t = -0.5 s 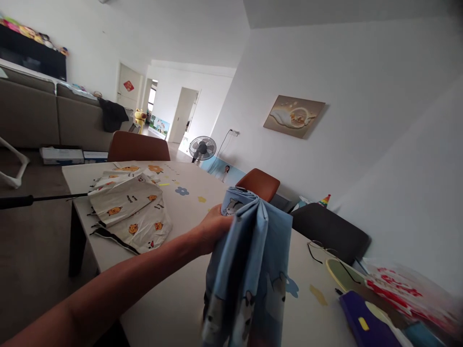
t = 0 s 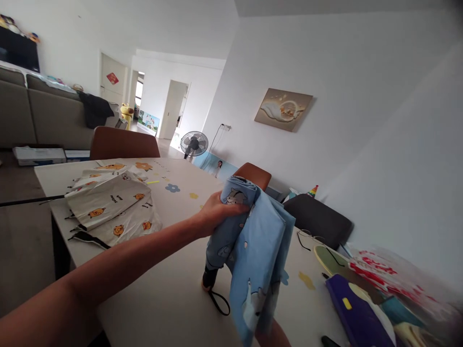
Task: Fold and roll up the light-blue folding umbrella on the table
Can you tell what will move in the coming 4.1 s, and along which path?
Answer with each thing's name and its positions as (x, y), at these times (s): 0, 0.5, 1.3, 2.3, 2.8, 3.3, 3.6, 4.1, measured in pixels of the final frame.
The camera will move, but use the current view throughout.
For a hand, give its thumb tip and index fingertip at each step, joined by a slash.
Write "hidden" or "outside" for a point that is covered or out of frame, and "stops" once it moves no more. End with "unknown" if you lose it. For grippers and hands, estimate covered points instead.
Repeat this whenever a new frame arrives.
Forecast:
light-blue folding umbrella: (242, 241) (268, 266) (302, 302) (327, 331) (313, 333) (303, 335) (333, 346) (337, 332)
left hand: (252, 210)/(248, 201) (281, 259)/(281, 242) (302, 319)/(302, 290) unknown

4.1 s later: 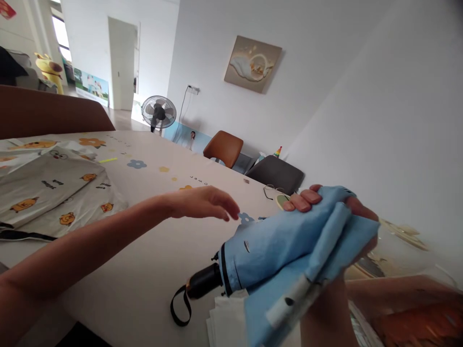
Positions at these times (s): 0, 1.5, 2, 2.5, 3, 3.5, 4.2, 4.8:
light-blue folding umbrella: (282, 251) (239, 215) (244, 218) (244, 218) (247, 220) (247, 217) (247, 219) (244, 220)
right hand: (349, 197)/(321, 189) (283, 202)/(259, 197) unknown

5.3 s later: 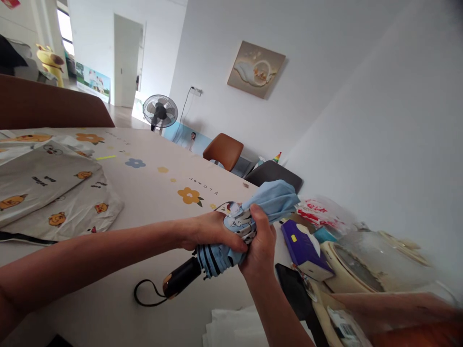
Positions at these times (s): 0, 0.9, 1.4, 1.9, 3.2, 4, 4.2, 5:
light-blue folding umbrella: (239, 227) (261, 236) (260, 236) (259, 235) (158, 240) (162, 297) (160, 294) (137, 340)
left hand: (245, 251)/(250, 238) (245, 260)/(242, 238) unknown
right hand: (252, 205)/(245, 207) (305, 207)/(298, 197) unknown

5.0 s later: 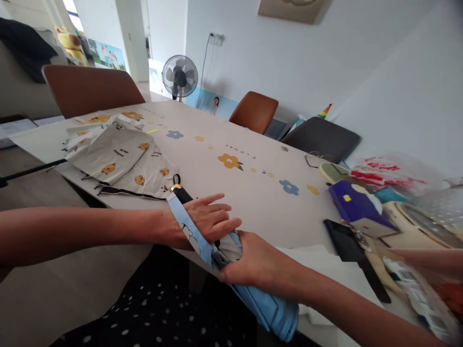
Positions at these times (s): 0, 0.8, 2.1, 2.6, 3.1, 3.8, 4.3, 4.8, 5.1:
light-blue folding umbrella: (228, 255) (232, 237) (234, 245) (237, 248) (250, 264) (251, 231) (241, 219) (256, 246) (253, 279)
left hand: (222, 235)/(236, 226) (225, 231)/(225, 221) (221, 227)/(229, 224) (233, 229)/(231, 229) (247, 230)/(249, 227) (237, 224)/(259, 207) (228, 221)/(231, 213) (242, 229)/(252, 219) (245, 245)/(249, 244)
right hand: (223, 276)/(220, 259) (223, 248)/(233, 216) (243, 208)/(248, 220) (230, 260)/(236, 236) (240, 258)/(231, 250) (260, 231)/(252, 229) (258, 218)/(249, 210) (246, 264)/(239, 250) (242, 258)/(243, 277)

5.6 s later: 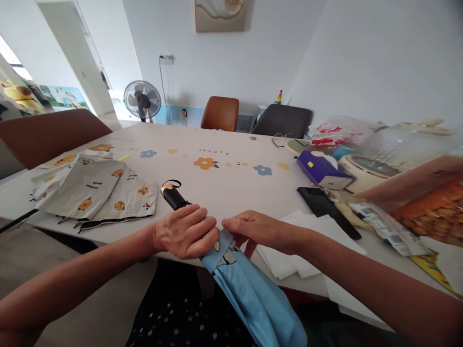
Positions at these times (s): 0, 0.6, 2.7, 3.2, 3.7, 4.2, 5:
light-blue folding umbrella: (224, 258) (219, 252) (224, 220) (225, 197) (225, 174) (220, 154) (216, 145)
left hand: (211, 234)/(214, 235) (208, 233)/(210, 230) (218, 210)/(230, 202) (225, 220)/(229, 182) (234, 189)/(227, 183) (231, 172)/(223, 167) (219, 168)/(210, 142)
right hand: (221, 217)/(225, 245) (221, 231)/(227, 232) (227, 232)/(219, 227) (241, 184)/(230, 185) (242, 154)/(225, 147) (243, 119)/(237, 125) (212, 144)/(205, 134)

